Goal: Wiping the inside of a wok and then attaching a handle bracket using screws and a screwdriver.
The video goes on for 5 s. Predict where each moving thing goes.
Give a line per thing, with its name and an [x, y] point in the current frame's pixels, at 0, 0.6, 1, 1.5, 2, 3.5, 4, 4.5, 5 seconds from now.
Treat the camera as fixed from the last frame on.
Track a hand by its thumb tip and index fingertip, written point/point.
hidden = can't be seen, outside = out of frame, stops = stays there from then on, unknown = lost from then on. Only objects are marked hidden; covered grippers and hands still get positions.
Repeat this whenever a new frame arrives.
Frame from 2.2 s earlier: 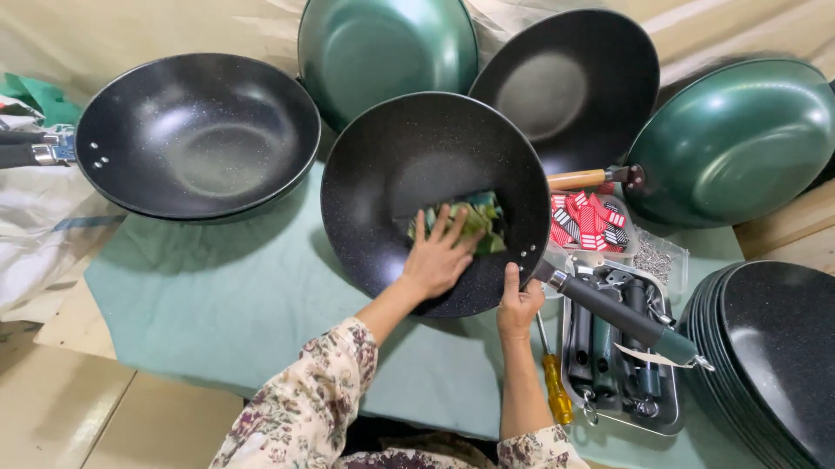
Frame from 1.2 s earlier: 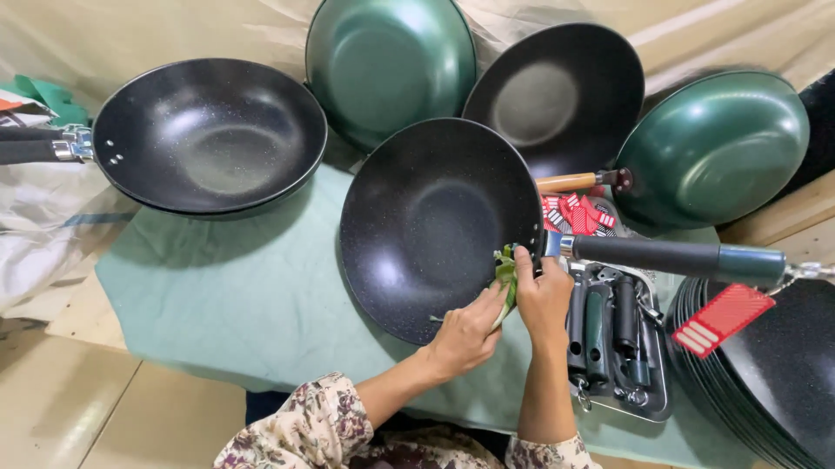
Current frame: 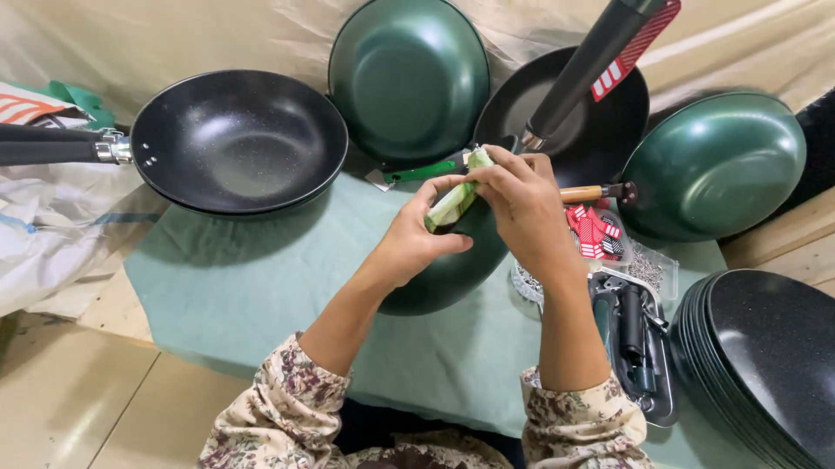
green wok with black interior and long black-green handle: [450, 254] [430, 232] [408, 231] [391, 232] [401, 237] [422, 261] [413, 278] [415, 263] [421, 260]
green patterned cloth: [455, 195] [387, 168] [327, 206] [304, 214] [363, 188] [412, 179] [372, 218] [457, 186] [459, 175]
left hand: [467, 241]/[461, 176] [419, 207]/[400, 159] [370, 223]/[343, 175] [367, 259]/[357, 211] [376, 273]/[368, 226] [415, 333]/[416, 300] [301, 236]/[336, 237] [324, 249]/[352, 262] [322, 255]/[350, 267]
right hand: [480, 184]/[469, 177] [408, 168]/[395, 128] [335, 182]/[327, 182] [310, 177]/[300, 175] [414, 149]/[402, 138] [338, 207]/[349, 181] [312, 244]/[318, 233] [409, 162]/[413, 153] [405, 170]/[404, 154]

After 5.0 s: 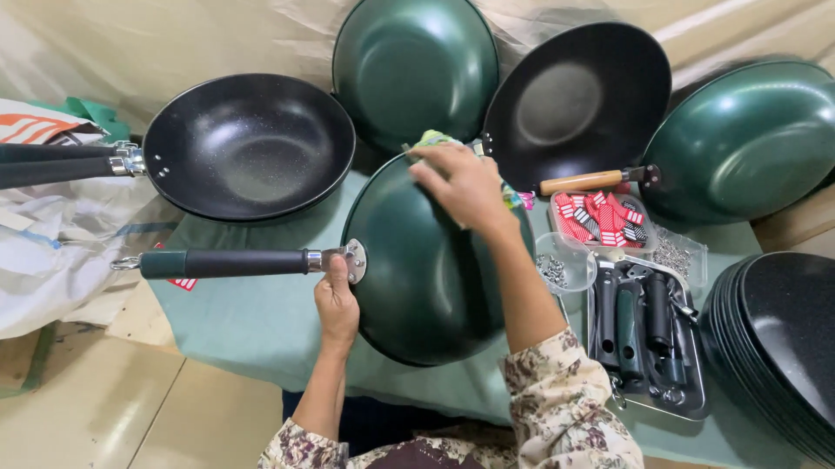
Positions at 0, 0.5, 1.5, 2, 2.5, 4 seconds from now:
green wok with black interior and long black-green handle: [434, 258] [437, 248] [443, 238] [470, 212] [462, 204] [479, 207]
green patterned cloth: [470, 169] [490, 176] [545, 224] [567, 212] [532, 170] [501, 202]
left hand: [334, 257]/[363, 268] [339, 249]/[366, 255] [333, 256]/[357, 271] [366, 207]/[367, 230] [373, 199]/[377, 215] [387, 206]/[392, 219]
right hand: [414, 167]/[412, 151] [476, 160]/[469, 143] [527, 178]/[524, 188] [566, 162]/[563, 164] [496, 187]/[505, 155] [440, 230]/[448, 198]

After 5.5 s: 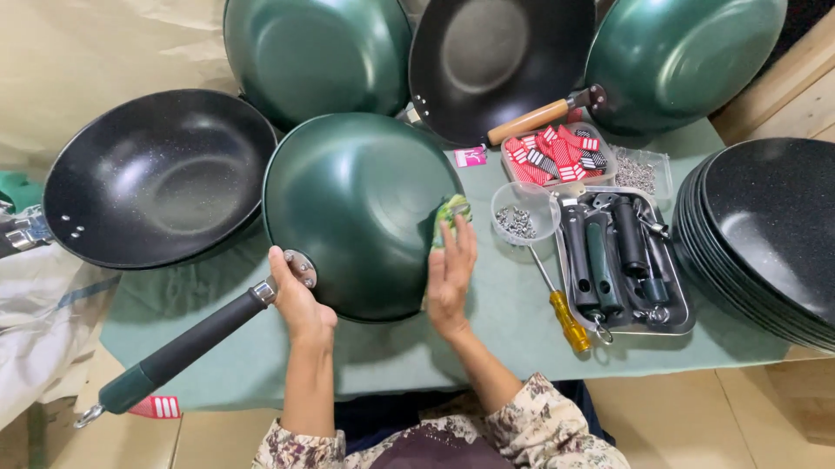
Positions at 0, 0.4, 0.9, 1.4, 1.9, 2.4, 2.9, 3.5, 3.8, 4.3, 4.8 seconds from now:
green wok with black interior and long black-green handle: [365, 216] [392, 196] [401, 193] [403, 193] [388, 197] [399, 202] [376, 209] [393, 198] [408, 198] [398, 212] [419, 252]
green patterned cloth: [450, 221] [484, 151] [385, 209] [396, 183] [485, 188] [424, 115] [474, 227] [340, 199] [372, 124] [414, 185] [458, 249]
left hand: [270, 248]/[290, 259] [295, 244]/[313, 263] [295, 240]/[317, 259] [299, 239]/[320, 255] [289, 236]/[307, 253] [296, 241]/[314, 276] [279, 242]/[299, 254] [287, 241]/[311, 256] [298, 242]/[321, 267] [281, 259]/[301, 249] [275, 269]/[309, 265]
right hand: [437, 250]/[445, 221] [487, 122]/[475, 112] [334, 263]/[318, 232] [342, 227]/[335, 194] [462, 222]/[472, 194] [367, 136]/[358, 117] [485, 211]/[481, 201] [295, 248]/[262, 225] [277, 189]/[302, 172] [439, 87]/[447, 111] [521, 149]/[535, 186]

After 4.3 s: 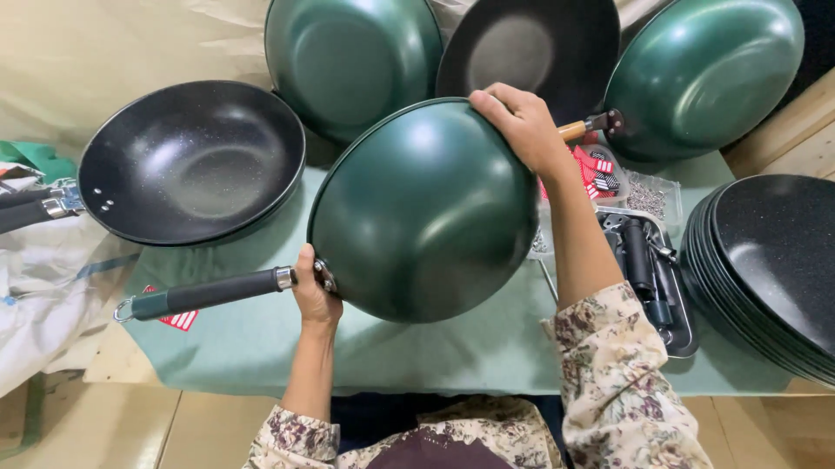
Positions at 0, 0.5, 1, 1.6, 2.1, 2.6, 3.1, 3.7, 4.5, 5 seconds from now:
green wok with black interior and long black-green handle: [424, 211] [439, 251] [433, 285] [428, 286] [426, 287] [430, 286] [405, 275] [241, 159] [192, 161] [190, 161]
green patterned cloth: [446, 187] [483, 250] [521, 315] [510, 304] [518, 279] [520, 283] [502, 277] [353, 187] [259, 175] [255, 178]
left hand: [307, 247]/[325, 240] [301, 256]/[332, 255] [317, 268]/[322, 249] [306, 270]/[321, 257] [327, 289]/[330, 287] [377, 361]/[372, 338] [343, 356]/[334, 348] [199, 252]/[189, 246] [153, 215]/[148, 214] [136, 218]/[123, 229]
right hand: [476, 96]/[480, 120] [549, 160]/[558, 197] [531, 333]/[523, 308] [538, 291]/[530, 302] [510, 295]/[523, 266] [521, 307]/[525, 271] [499, 307]/[529, 258] [355, 210]/[380, 151] [275, 203]/[254, 156] [271, 208]/[252, 159]

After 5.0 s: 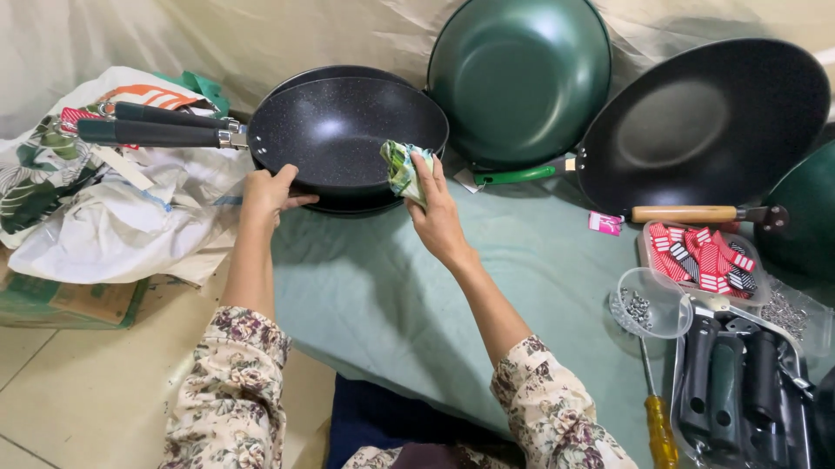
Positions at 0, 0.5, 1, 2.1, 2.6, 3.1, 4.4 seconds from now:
green patterned cloth: [407, 171] [407, 180] [463, 212] [706, 364] [826, 406] outside outside
left hand: [293, 173]/[274, 178] [291, 180]/[300, 194] [289, 184]/[254, 170] [605, 367]/[608, 349] [622, 360]/[641, 336] [799, 408]/[805, 408] outside
right hand: [408, 201]/[411, 153] [412, 207]/[412, 160] [453, 220]/[473, 176] [597, 389]/[631, 356] [752, 424]/[769, 408] outside outside

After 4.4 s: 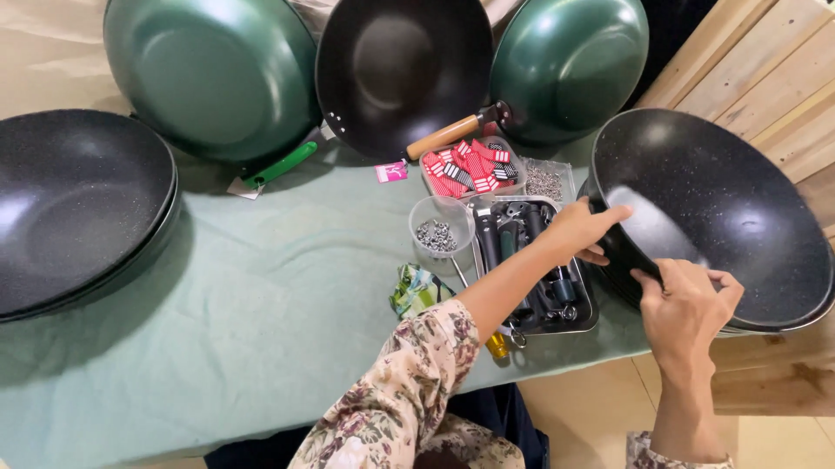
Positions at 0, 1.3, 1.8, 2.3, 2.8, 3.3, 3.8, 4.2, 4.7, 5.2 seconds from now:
green patterned cloth: [417, 293] [417, 293] [417, 293] [417, 293] [417, 293] [417, 293] [417, 293] [408, 301] [407, 297] [381, 334]
handleless green wok with speckled black interior: [711, 219] [329, 249] [304, 244] [205, 295] [277, 258] [224, 252] [256, 284] [272, 265] [275, 255] [280, 260]
left hand: [631, 207]/[594, 203] [324, 330]/[335, 323] [319, 344]/[352, 331] [234, 332]/[248, 362] [312, 327]/[308, 334] [190, 293]/[212, 291] [182, 310]/[222, 297] [196, 307]/[233, 288] [210, 304]/[242, 283] [227, 314]/[252, 294]
right hand: [648, 263]/[649, 274] [336, 352]/[373, 336] [262, 362]/[312, 329] [254, 329]/[296, 289] [222, 299]/[228, 255] [377, 256]/[370, 249] [398, 299]/[395, 287] [410, 323]/[412, 296] [419, 314]/[413, 287] [386, 349]/[386, 315]

